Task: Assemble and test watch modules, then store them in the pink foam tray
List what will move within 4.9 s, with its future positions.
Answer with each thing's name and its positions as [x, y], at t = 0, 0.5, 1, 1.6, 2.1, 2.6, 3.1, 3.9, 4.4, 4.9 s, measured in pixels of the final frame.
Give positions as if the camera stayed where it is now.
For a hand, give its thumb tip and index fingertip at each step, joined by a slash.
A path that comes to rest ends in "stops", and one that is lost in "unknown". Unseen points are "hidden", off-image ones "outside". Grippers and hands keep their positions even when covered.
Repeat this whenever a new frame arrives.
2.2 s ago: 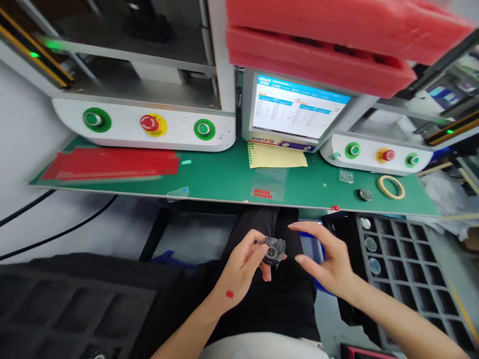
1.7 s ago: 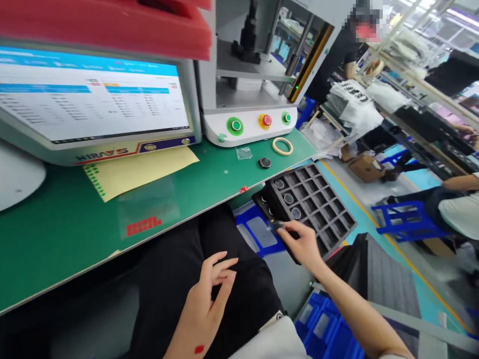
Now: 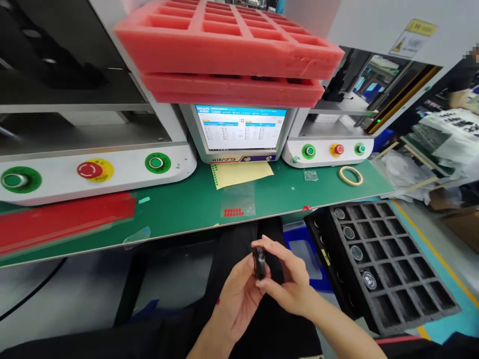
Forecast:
black round watch module: [259, 262] [261, 286] [270, 285] [273, 288] [273, 288] [273, 294] [265, 288] [264, 288] [266, 289] [255, 265]
left hand: [261, 257]/[270, 259] [258, 291]/[264, 279] [263, 295]/[270, 281] [266, 298]/[272, 284] [265, 296]/[270, 283] [264, 304]/[270, 289] [257, 297]/[264, 283] [257, 296]/[263, 283] [260, 300]/[266, 284] [249, 271]/[251, 262]
right hand: [263, 291]/[267, 250] [276, 286]/[269, 285] [284, 289]/[273, 285] [283, 291]/[283, 295] [282, 293]/[282, 294] [281, 295]/[284, 303] [276, 289]/[273, 294] [279, 290]/[280, 287] [280, 290]/[277, 294] [270, 270]/[262, 271]

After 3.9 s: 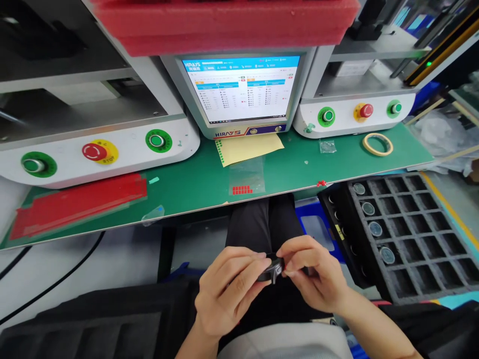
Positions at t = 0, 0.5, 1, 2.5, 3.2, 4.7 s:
black round watch module: [272, 268] [272, 270] [247, 249] [79, 275] [102, 252] [214, 250]
clear protective film with blue tab: [153, 214] [153, 214] [153, 214] [153, 214] [147, 197] [241, 240]
small red sticker: hidden hidden hidden [117, 333] [125, 315] [199, 318]
small red sticker: hidden hidden hidden [128, 330] [127, 322] [195, 332]
left hand: [264, 276]/[271, 264] [267, 281]/[274, 264] [256, 250]/[258, 241] [113, 272]/[117, 265] [133, 243]/[151, 237] [238, 246]/[237, 247]
right hand: [289, 270]/[290, 268] [290, 271]/[286, 275] [279, 248]/[270, 251] [201, 240]/[210, 243] [151, 201]/[148, 205] [248, 242]/[243, 218]

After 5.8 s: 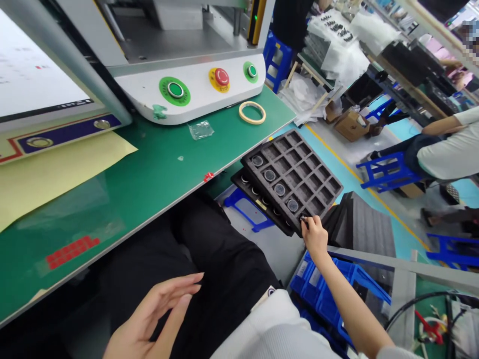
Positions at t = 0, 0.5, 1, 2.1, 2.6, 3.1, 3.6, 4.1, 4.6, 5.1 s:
black round watch module: [305, 221] [284, 255] stops
left hand: [184, 289]/[189, 284] [127, 330]/[144, 318] outside unknown
right hand: [303, 220]/[304, 221] [296, 230]/[295, 227] [183, 244]/[186, 238] outside unknown

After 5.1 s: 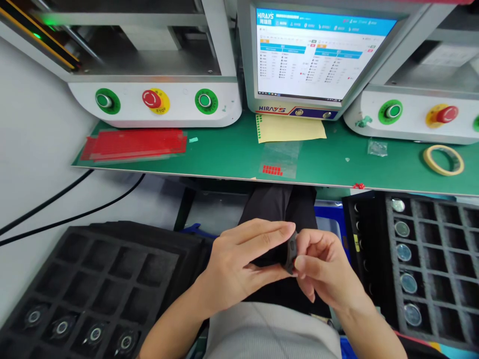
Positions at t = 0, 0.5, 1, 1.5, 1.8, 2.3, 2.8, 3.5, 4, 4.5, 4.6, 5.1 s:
black round watch module: [291, 252] [277, 226] [277, 240] [284, 248] [293, 254] [300, 263] [299, 260] [285, 267] [286, 266] [294, 164] [295, 162] [297, 161]
small red sticker: [283, 237] [272, 216] [279, 228] [288, 243] hidden hidden hidden [281, 245] hidden hidden hidden hidden
small red sticker: hidden [218, 279] [242, 307] hidden hidden hidden hidden [217, 319] [224, 293] [275, 193] [282, 187] hidden
left hand: [297, 271]/[302, 231] [274, 222]/[288, 214] [279, 232]/[290, 239] [287, 245]/[301, 243] [294, 259]/[313, 245] [294, 266]/[316, 251] [290, 259]/[307, 248] [283, 243]/[300, 268] [283, 238]/[297, 270] [298, 161]/[299, 162] [298, 160]/[299, 156] [313, 161]/[309, 187]
right hand: [293, 261]/[299, 267] [330, 231]/[323, 230] [311, 245]/[314, 243] [287, 244]/[285, 228] [296, 254]/[292, 243] [308, 271]/[307, 261] [301, 280]/[296, 266] [287, 296]/[314, 246] [284, 296]/[319, 229] [310, 224]/[313, 212] [311, 223]/[308, 216] [302, 224]/[300, 223]

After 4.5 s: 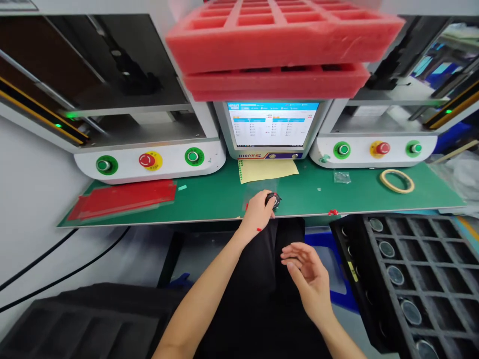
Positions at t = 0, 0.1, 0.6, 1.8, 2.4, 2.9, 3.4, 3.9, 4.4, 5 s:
black round watch module: hidden hidden hidden hidden hidden [117, 335] [222, 292] [238, 298] [256, 299] [260, 301]
small red sticker: [259, 230] [266, 223] hidden [281, 294] hidden hidden [273, 246] [268, 240] hidden hidden
left hand: [275, 198]/[276, 198] [276, 197]/[277, 193] [277, 203]/[282, 224] [60, 347]/outside unknown
right hand: [291, 259]/[292, 246] [292, 257]/[290, 251] [280, 261]/[278, 260] [281, 296]/[281, 297] [270, 305]/[265, 312] [245, 312]/[240, 302] [260, 286]/[276, 249] [266, 288]/[274, 242] [272, 310]/[276, 314] [273, 312]/[279, 319]

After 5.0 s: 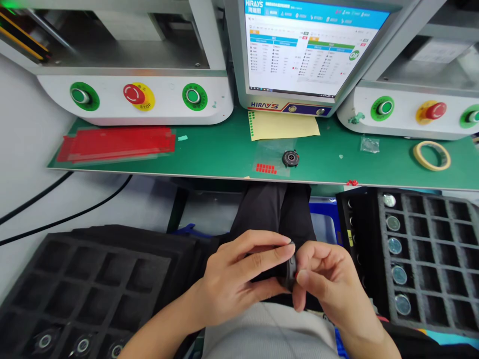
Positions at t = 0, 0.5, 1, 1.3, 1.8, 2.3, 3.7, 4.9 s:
black round watch module: [290, 266] [283, 261] [273, 230] [269, 237] [280, 247] [286, 253] [283, 276] [332, 181]
small red sticker: hidden hidden [268, 222] [275, 230] [285, 244] hidden hidden hidden
left hand: [287, 286]/[299, 253] [279, 274]/[294, 250] [269, 225]/[284, 225] [273, 228]/[281, 237] [282, 248]/[294, 242] [285, 258]/[298, 242] [278, 242]/[292, 277] [288, 165]/[302, 157]
right hand: [293, 274]/[297, 279] [286, 265]/[294, 269] [325, 232]/[328, 234] [315, 241]/[319, 242] [281, 247]/[272, 227] [288, 252]/[279, 236] [287, 307]/[325, 249] [326, 188]/[351, 175]

